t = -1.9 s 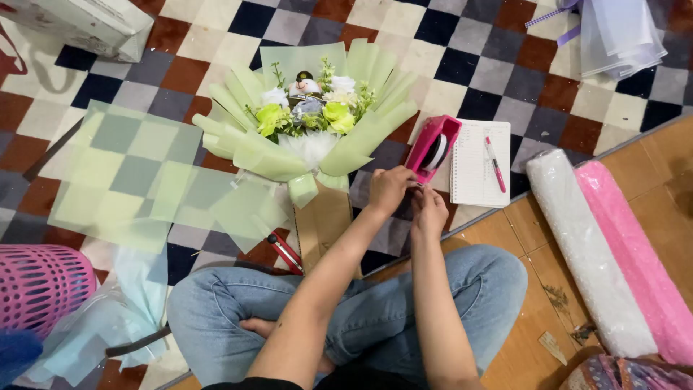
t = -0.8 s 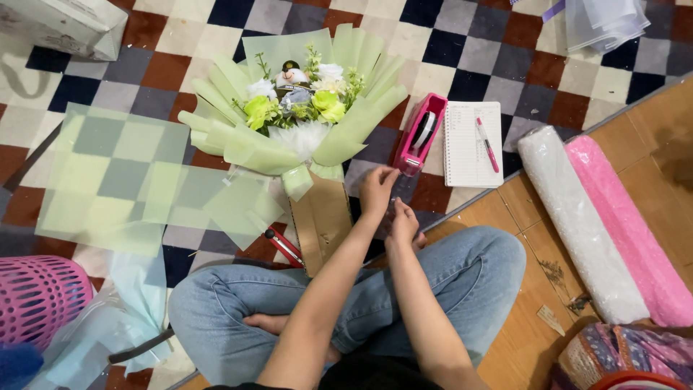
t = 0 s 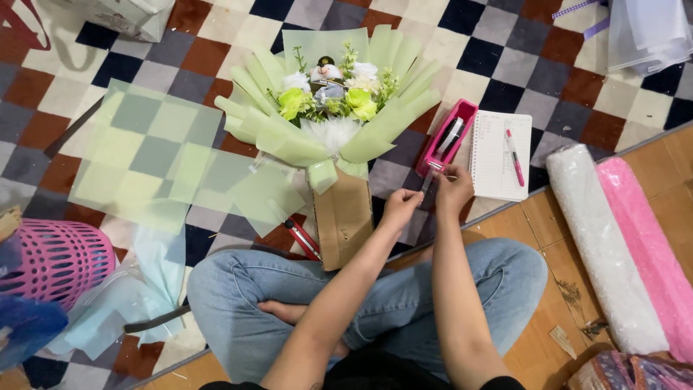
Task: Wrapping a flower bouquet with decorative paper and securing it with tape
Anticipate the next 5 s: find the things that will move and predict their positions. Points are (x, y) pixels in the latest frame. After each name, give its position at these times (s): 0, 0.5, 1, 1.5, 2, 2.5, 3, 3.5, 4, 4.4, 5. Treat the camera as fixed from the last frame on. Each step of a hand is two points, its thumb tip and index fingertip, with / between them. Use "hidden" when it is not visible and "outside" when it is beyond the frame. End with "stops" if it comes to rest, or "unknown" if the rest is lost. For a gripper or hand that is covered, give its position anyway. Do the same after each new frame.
strip of clear tape: (427, 182) (428, 188) (431, 194) (430, 194) (384, 187) (352, 164) (356, 162) stops
left hand: (424, 193)/(422, 195) (423, 197)/(417, 199) (427, 202)/(423, 203) (426, 203)/(422, 203) (369, 190)/(365, 189) (340, 157)/(335, 158) (342, 156)/(337, 156) (340, 152)/(335, 154) stops
right hand: (433, 172)/(443, 168) (453, 176)/(464, 179) (439, 170)/(441, 175) (441, 176)/(444, 179) (399, 179)/(404, 179) (363, 163)/(371, 159) (368, 160)/(375, 157) (363, 159)/(370, 156) (363, 160)/(369, 157) (363, 160)/(367, 160) (367, 154)/(372, 157)

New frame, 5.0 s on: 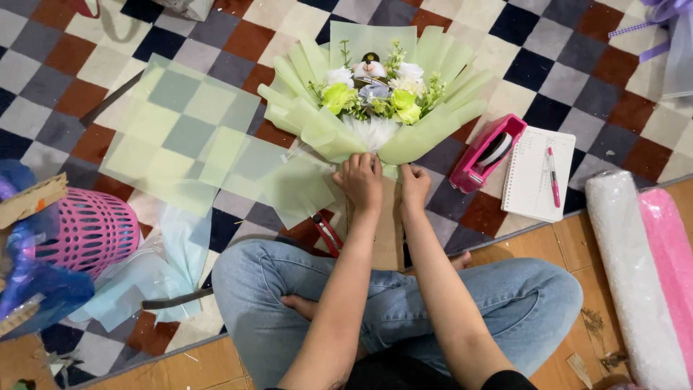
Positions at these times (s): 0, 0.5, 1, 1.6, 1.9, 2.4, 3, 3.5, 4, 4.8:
left hand: (376, 160)/(371, 163) (373, 157)/(370, 158) (376, 161)/(370, 160) (375, 159)/(369, 159) (373, 161)/(369, 159) (368, 161)/(363, 162) (367, 163)/(357, 167) (367, 157)/(332, 156) (367, 159)/(325, 156) (416, 203)/(392, 167)
right hand: (402, 163)/(405, 166) (409, 176)/(418, 174) (378, 185)/(377, 168) (383, 182)/(378, 159) (381, 183)/(377, 161) (380, 182)/(373, 163) (379, 185)/(372, 161) (369, 180)/(368, 154) (368, 190)/(369, 160) (415, 166)/(416, 157)

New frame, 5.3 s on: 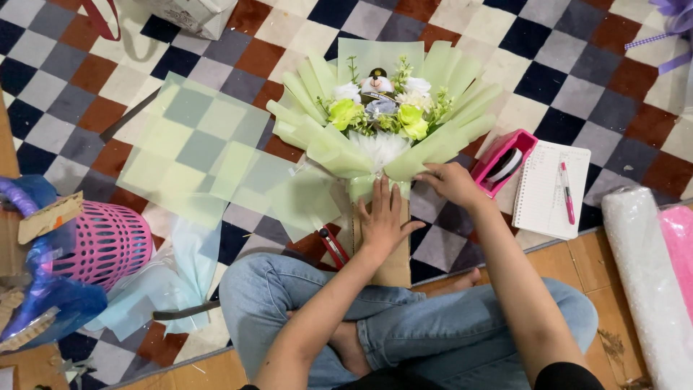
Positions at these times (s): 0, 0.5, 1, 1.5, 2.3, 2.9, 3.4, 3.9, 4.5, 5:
small green wrapping paper square: (304, 206) (304, 206) (304, 206) (309, 204) (341, 274) (390, 264) (430, 238) (431, 232) (417, 241) (402, 242)
left hand: (426, 226)/(396, 187) (400, 220)/(382, 193) (307, 220)/(270, 214) (319, 225)/(270, 212) (327, 297)/(331, 294) (410, 281)/(402, 266) (346, 199)/(323, 170) (339, 182)/(337, 173) (339, 196)/(345, 172) (348, 187)/(350, 171)
right hand: (415, 177)/(415, 180) (496, 202)/(498, 191) (571, 282)/(564, 272) (565, 305)/(562, 295) (380, 288)/(395, 247) (407, 301)/(403, 294) (425, 251)/(427, 239) (426, 244)/(428, 235) (415, 250)/(418, 244) (406, 251)/(409, 246)

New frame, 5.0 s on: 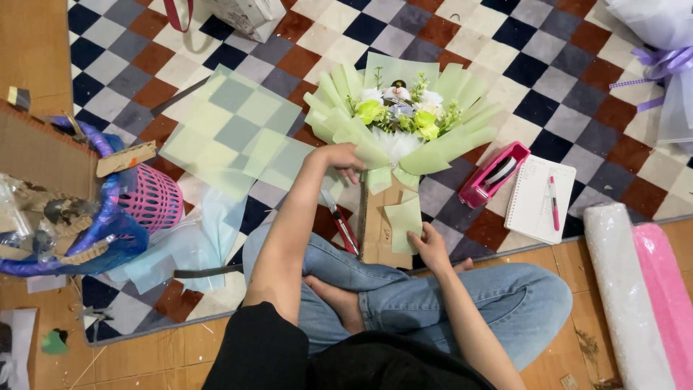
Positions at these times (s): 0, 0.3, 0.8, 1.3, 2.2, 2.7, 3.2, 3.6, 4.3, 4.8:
small green wrapping paper square: (405, 224) (402, 225) (379, 196) (374, 194) (382, 174) (400, 183) (380, 207) (380, 212) (371, 173) (372, 172)
left hand: (365, 168)/(367, 157) (355, 166)/(353, 160) (380, 188)/(369, 180) (374, 179)/(362, 172) (345, 153)/(353, 155) (376, 201)/(372, 188) (394, 215)/(387, 206) (396, 216)/(379, 204) (374, 173)/(366, 170) (376, 177)/(363, 180)
right hand: (409, 232)/(411, 229) (406, 234)/(408, 229) (374, 213)/(381, 198) (387, 214)/(392, 208) (406, 186)/(407, 187) (426, 210)/(421, 205) (388, 240)/(384, 227) (394, 233)/(401, 218) (392, 185)/(398, 176) (398, 178)/(400, 178)

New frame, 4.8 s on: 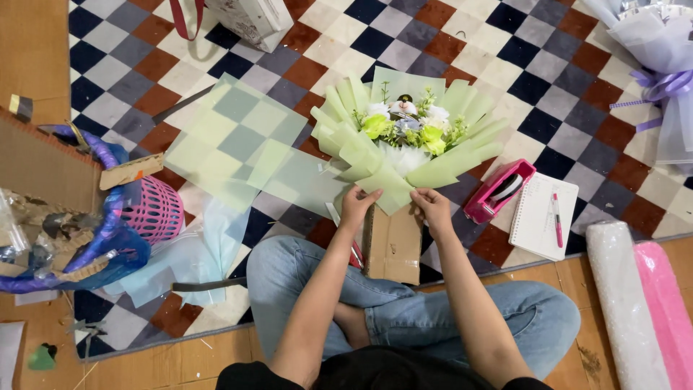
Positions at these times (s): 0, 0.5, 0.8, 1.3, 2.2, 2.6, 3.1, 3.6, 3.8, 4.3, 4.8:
flower bouquet wrapped in green paper: (404, 149) (404, 149) (404, 149) (404, 149) (404, 149) (404, 149) (404, 149) (404, 149) (404, 149) (408, 157) (446, 136)
small green wrapping paper square: (384, 184) (380, 183) (382, 183) (383, 182) (380, 184) (381, 185) (384, 179) (384, 181) (384, 184) (380, 229) (383, 222)
left hand: (390, 189)/(376, 192) (374, 184)/(368, 191) (379, 193)/(370, 191) (379, 187)/(370, 198) (387, 184)/(375, 185) (386, 185)/(375, 188) (389, 178)/(381, 183) (390, 180)/(381, 184) (392, 183)/(383, 185) (386, 225)/(376, 223) (389, 221)/(383, 212)
right hand: (412, 191)/(413, 191) (404, 188)/(415, 191) (407, 186)/(419, 193) (408, 189)/(420, 196) (406, 190)/(413, 194) (406, 189)/(414, 195) (411, 184)/(413, 192) (408, 188)/(409, 192) (409, 192)/(410, 196) (405, 244)/(412, 236) (408, 239)/(429, 221)

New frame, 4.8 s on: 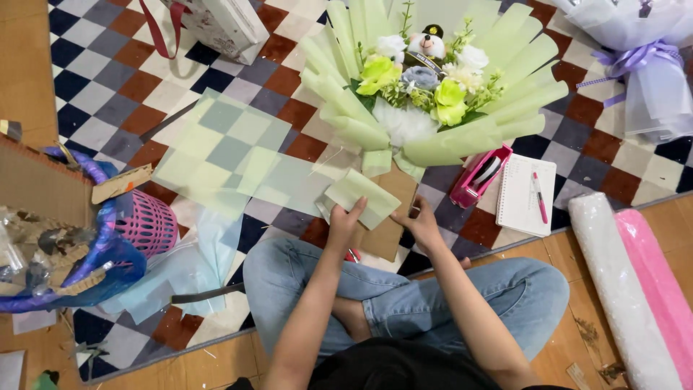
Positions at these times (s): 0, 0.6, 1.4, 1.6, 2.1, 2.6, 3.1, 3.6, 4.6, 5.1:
flower bouquet wrapped in green paper: (412, 114) (394, 136) stops
small green wrapping paper square: (363, 198) (367, 193) (375, 195) (381, 189) (367, 164) (366, 162) stops
left hand: (368, 196)/(362, 190) (374, 192)/(362, 189) (385, 196)/(372, 192) (391, 189)/(382, 185) (369, 154)/(361, 153) (370, 151)/(361, 152) (368, 154)/(360, 155) (368, 151)/(359, 151) stops
right hand: (388, 212)/(407, 196) (405, 199)/(417, 181) (402, 214)/(409, 198) (400, 203)/(403, 198) (390, 175)/(393, 179) (387, 169)/(387, 177) (390, 167)/(391, 175) stops

